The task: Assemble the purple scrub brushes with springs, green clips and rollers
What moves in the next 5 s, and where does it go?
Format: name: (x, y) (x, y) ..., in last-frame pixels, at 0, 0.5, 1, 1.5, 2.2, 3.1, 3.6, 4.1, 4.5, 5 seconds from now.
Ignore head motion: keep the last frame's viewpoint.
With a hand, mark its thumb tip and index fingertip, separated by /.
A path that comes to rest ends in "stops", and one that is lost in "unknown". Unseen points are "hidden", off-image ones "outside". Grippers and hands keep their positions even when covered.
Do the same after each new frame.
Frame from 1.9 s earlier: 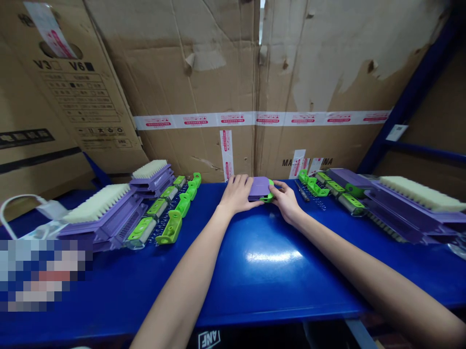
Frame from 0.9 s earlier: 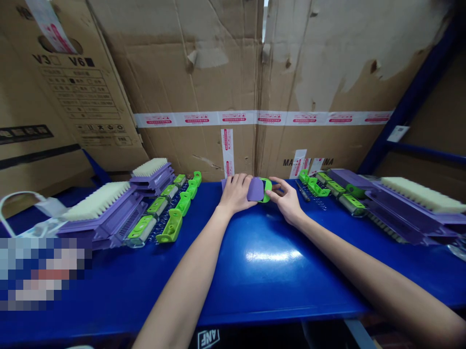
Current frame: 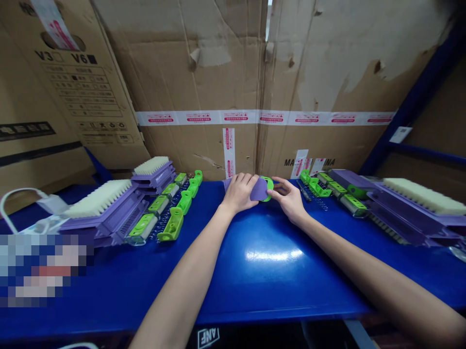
purple scrub brush: (252, 189) (255, 192) (255, 191) (255, 190) (254, 184) (250, 183) (250, 182) stops
green end cap: (269, 188) (269, 190) (271, 189) (269, 190) (267, 191) (264, 187) (263, 185) (262, 184) (257, 181) hidden
flat green clip plate: (356, 202) (356, 202) (356, 202) (356, 202) (356, 202) (349, 196) (346, 193) (306, 194) (278, 195) (280, 193)
white roller in clear holder: (352, 207) (352, 207) (352, 207) (352, 207) (352, 207) (349, 201) (347, 199) (273, 203) (275, 199) (277, 197)
left hand: (258, 199)/(258, 178) (259, 199)/(263, 181) (260, 201)/(260, 178) (260, 200)/(257, 177) (256, 195)/(249, 176) (254, 192)/(245, 177) (253, 190)/(245, 178) (248, 187)/(244, 178) (253, 185)/(246, 179) (247, 190)/(250, 179)
right hand: (268, 191)/(271, 179) (267, 191)/(270, 179) (266, 191)/(269, 180) (268, 188)/(272, 180) (279, 181)/(281, 176) (338, 192)/(342, 188) (341, 182)/(343, 177) (279, 202)/(268, 195) (276, 198)/(271, 193) (279, 195)/(272, 188)

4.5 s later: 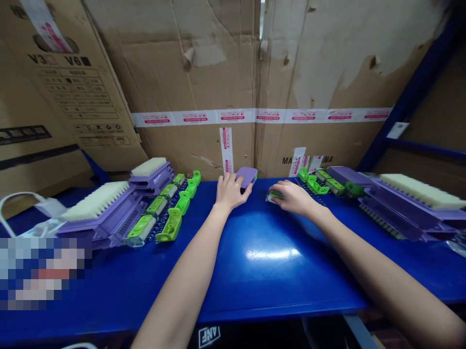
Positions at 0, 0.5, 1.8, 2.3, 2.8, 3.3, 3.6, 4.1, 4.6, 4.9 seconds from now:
green end cap: (255, 180) hidden (221, 181) (218, 186) stops
flat green clip plate: (275, 194) (277, 191) (278, 189) (272, 195) (271, 197) (269, 201) (267, 203) (265, 207) stops
white roller in clear holder: (272, 198) (275, 196) (277, 196) (278, 195) stops
right hand: (274, 197)/(269, 191) (276, 193)/(269, 187) (280, 182)/(275, 175) (273, 189)/(267, 181) (273, 194)/(264, 186) (262, 202)/(251, 197) (257, 206)/(250, 200) (275, 187)/(271, 181) (312, 184)/(311, 180) (311, 186)/(309, 183)

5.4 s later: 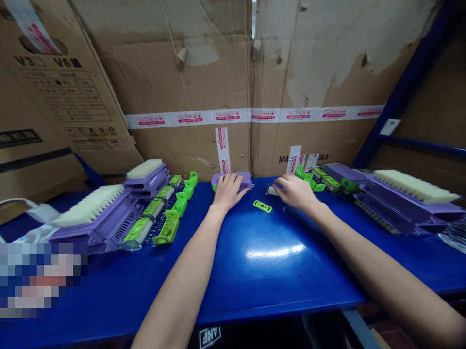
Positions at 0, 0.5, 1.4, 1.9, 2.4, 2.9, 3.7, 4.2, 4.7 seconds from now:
left hand: (248, 188)/(243, 179) (247, 188)/(242, 179) (246, 188)/(240, 175) (246, 188)/(240, 175) (247, 188)/(241, 175) (247, 186)/(243, 177) (272, 206)/(261, 196) (265, 203)/(255, 197) (261, 203)/(248, 193)
right hand: (275, 186)/(276, 186) (262, 197)/(263, 196) (273, 193)/(272, 182) (273, 192)/(273, 181) (275, 192)/(274, 181) (285, 181)/(286, 182) unknown

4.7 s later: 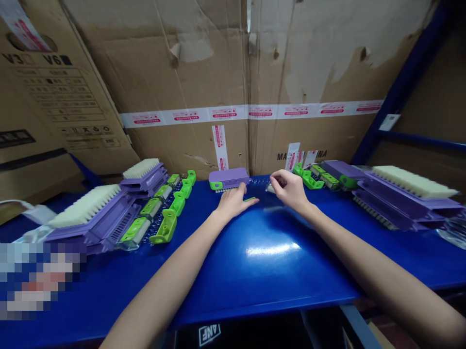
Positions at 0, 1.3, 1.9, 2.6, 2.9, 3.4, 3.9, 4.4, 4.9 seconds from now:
flat green clip plate: hidden (246, 198) (243, 189) (246, 194) (245, 191) (247, 190) (247, 195) (249, 195) (250, 198)
metal coil spring: (259, 181) (281, 181) (277, 183) (276, 183) (273, 184) (268, 188) (268, 193) stops
left hand: (258, 201)/(246, 191) (249, 202)/(247, 199) (243, 193)/(250, 191) (253, 195)/(253, 188) (252, 197)/(252, 183) (249, 196)/(251, 182) (249, 194)/(250, 185) (251, 197)/(252, 186) (249, 198)/(253, 187)
right hand: (271, 178)/(271, 182) (256, 185)/(257, 185) (253, 191)/(255, 187) (253, 192)/(255, 188) (252, 193)/(254, 188) (250, 195)/(251, 191) (250, 198)/(249, 191) stops

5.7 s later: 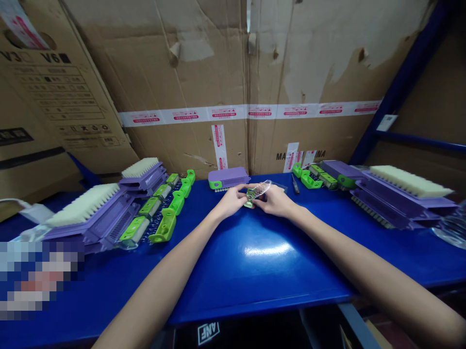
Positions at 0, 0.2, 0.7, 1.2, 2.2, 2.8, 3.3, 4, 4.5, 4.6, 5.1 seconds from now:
flat green clip plate: (250, 199) (249, 198) (250, 198) (250, 199) (249, 194) (248, 193) (241, 188) (242, 189) (258, 191) (255, 189) (257, 183)
white roller in clear holder: (278, 187) (278, 187) (278, 187) (278, 187) (278, 187) (278, 187) (272, 187) (272, 187) (263, 196) (261, 195) (260, 191)
metal coil spring: (261, 189) (266, 200) (258, 193) (262, 196) (258, 194) (267, 189) (251, 170) (250, 167) (265, 167) (262, 166) (238, 184)
left hand: (252, 200)/(255, 188) (252, 199)/(254, 188) (253, 199)/(255, 187) (252, 200)/(255, 187) (255, 207)/(253, 183) (254, 204)/(253, 184) (253, 195)/(240, 182) (254, 193)/(240, 184) (264, 196)/(255, 183) (262, 194)/(254, 182) (257, 192)/(253, 181)
right hand: (253, 200)/(246, 193) (253, 201)/(249, 196) (254, 200)/(248, 196) (254, 200)/(251, 194) (254, 199)/(251, 194) (249, 194)/(250, 189) (261, 188)/(261, 178) (268, 187)/(269, 177) (258, 183)/(248, 188) (258, 184)/(250, 184) (259, 181)/(257, 176)

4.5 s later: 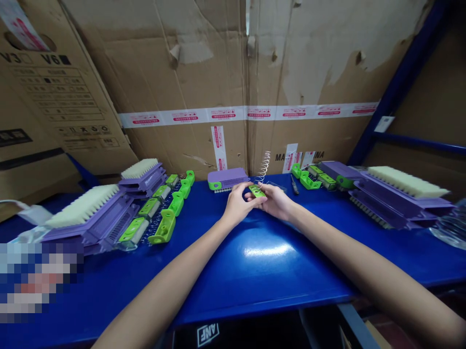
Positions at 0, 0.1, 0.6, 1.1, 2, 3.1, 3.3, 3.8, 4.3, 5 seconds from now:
purple scrub brush: (228, 178) (228, 178) (228, 178) (226, 177) (227, 184) (239, 190) stops
flat green clip plate: (257, 192) (255, 190) (257, 184) (265, 183) (270, 183) (263, 184) (264, 183) (260, 185) stops
white roller in clear holder: (262, 197) (261, 196) (260, 192) (265, 188) (270, 188) (266, 187) (266, 187) (263, 187) stops
metal coil spring: (264, 168) (261, 167) (238, 185) (250, 180) (256, 182) (260, 186) (260, 185) (258, 184) (257, 182) hidden
left hand: (263, 197)/(254, 184) (261, 195)/(253, 183) (256, 192)/(252, 182) (234, 191)/(227, 174) (234, 194)/(230, 177) (242, 199)/(240, 176) (242, 197)/(237, 175) stops
right hand: (257, 184)/(248, 189) (258, 184)/(250, 185) (259, 182)/(256, 177) (264, 180)/(266, 173) (266, 178)/(269, 174) (258, 183)/(262, 174) (259, 183)/(262, 174) (256, 185)/(259, 177) stops

